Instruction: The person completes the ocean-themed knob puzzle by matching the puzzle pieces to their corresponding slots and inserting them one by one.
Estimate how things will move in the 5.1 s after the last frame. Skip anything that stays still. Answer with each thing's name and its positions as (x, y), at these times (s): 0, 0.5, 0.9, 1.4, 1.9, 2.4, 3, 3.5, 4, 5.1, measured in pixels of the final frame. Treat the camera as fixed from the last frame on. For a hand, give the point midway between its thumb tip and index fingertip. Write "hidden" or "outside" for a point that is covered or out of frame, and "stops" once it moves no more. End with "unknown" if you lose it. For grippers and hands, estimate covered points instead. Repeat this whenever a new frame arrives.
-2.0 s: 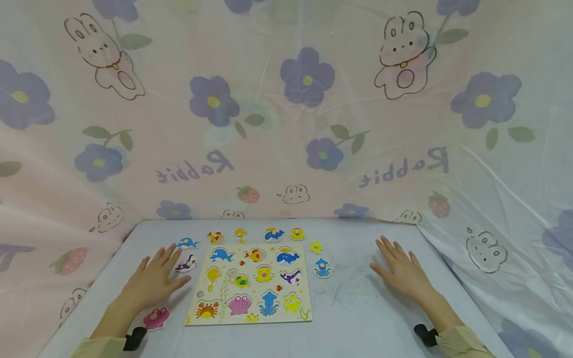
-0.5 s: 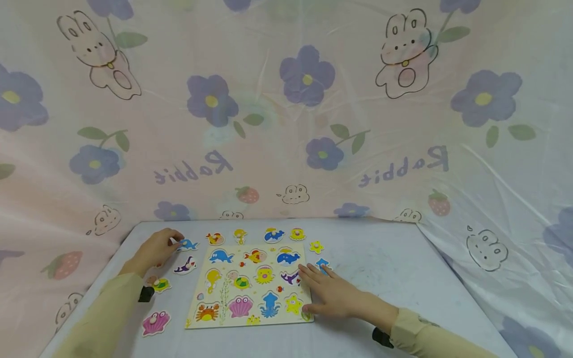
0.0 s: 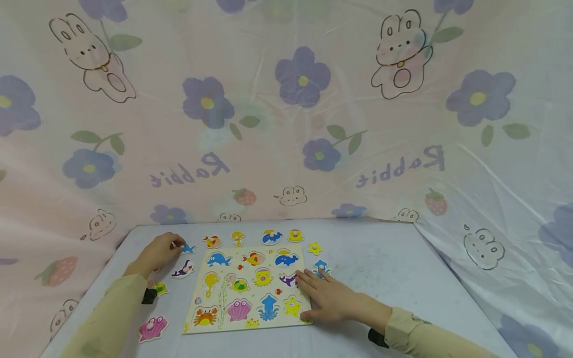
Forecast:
light blue dolphin puzzle piece: (185, 249) (185, 248) (186, 248) (191, 246) (206, 248) (221, 255) (221, 260) stops
left hand: (183, 250) (184, 250) (184, 249) (190, 248) (204, 251) (218, 257) (219, 260) (220, 261) (221, 261) (214, 242)

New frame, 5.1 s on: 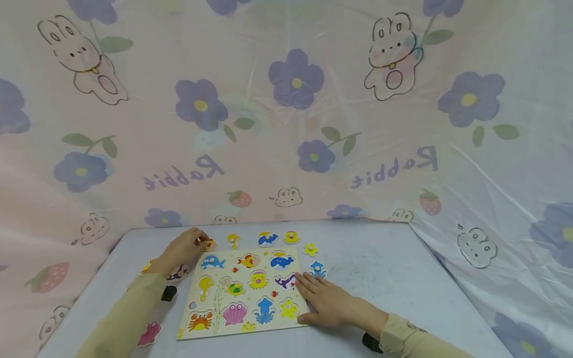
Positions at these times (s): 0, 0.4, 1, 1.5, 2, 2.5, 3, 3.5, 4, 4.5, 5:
red and yellow fish puzzle piece: (208, 245) (209, 245) (208, 244) (209, 244) (211, 243) (221, 244) (238, 250) (247, 256) (250, 260) stops
left hand: (209, 245) (209, 246) (210, 247) (209, 245) (212, 245) (227, 247) (241, 252) (247, 258) (250, 262) stops

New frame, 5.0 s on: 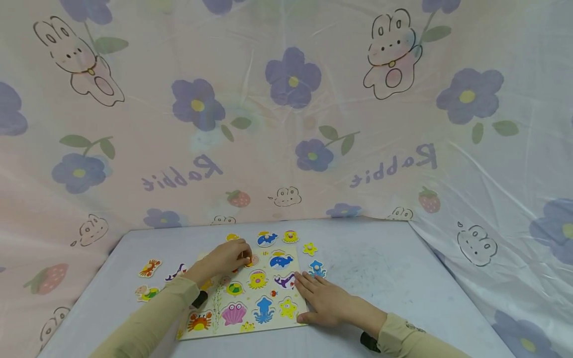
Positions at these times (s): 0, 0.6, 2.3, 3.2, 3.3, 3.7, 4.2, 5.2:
dark blue whale puzzle piece: (267, 239) (267, 239) (269, 239) (277, 246) (279, 248) (283, 256) (284, 261) (284, 261)
left hand: (252, 263) (261, 245) (271, 240) (279, 245) (281, 247) (286, 255) (286, 261) (286, 264)

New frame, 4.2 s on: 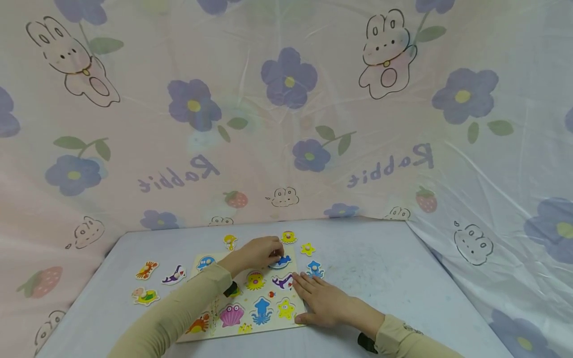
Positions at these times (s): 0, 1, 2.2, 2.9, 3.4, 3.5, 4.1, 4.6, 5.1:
left hand: (284, 262) (283, 264) (265, 247) (238, 239) (229, 240) (229, 241) (232, 242) (232, 243) (231, 239)

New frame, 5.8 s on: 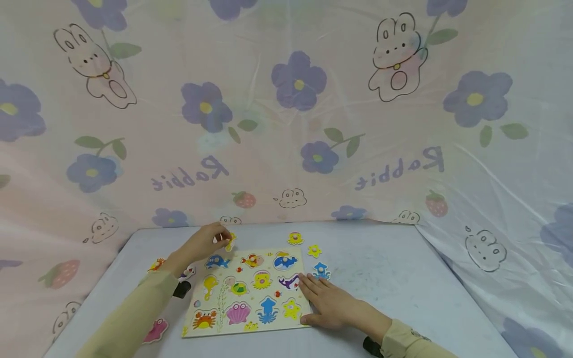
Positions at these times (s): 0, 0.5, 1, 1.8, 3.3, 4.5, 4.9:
yellow seahorse puzzle piece: (230, 242) (221, 262) (212, 281) (208, 286) stops
left hand: (231, 244) (222, 264) (213, 284) (210, 291) (171, 272) (158, 294) (162, 289)

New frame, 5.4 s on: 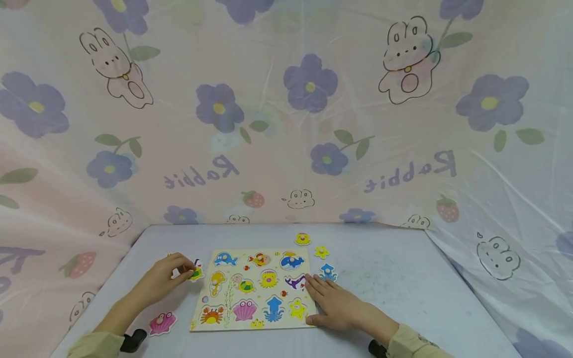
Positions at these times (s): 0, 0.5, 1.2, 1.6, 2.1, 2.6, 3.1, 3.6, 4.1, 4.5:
green turtle puzzle piece: (192, 273) (216, 274) (244, 286) (244, 286) (244, 286) (244, 286) (246, 285) (246, 285) (246, 285) hidden
left hand: (194, 275) (218, 276) (247, 285) (246, 287) (247, 288) (248, 287) (267, 265) (289, 246) (300, 237) (305, 240)

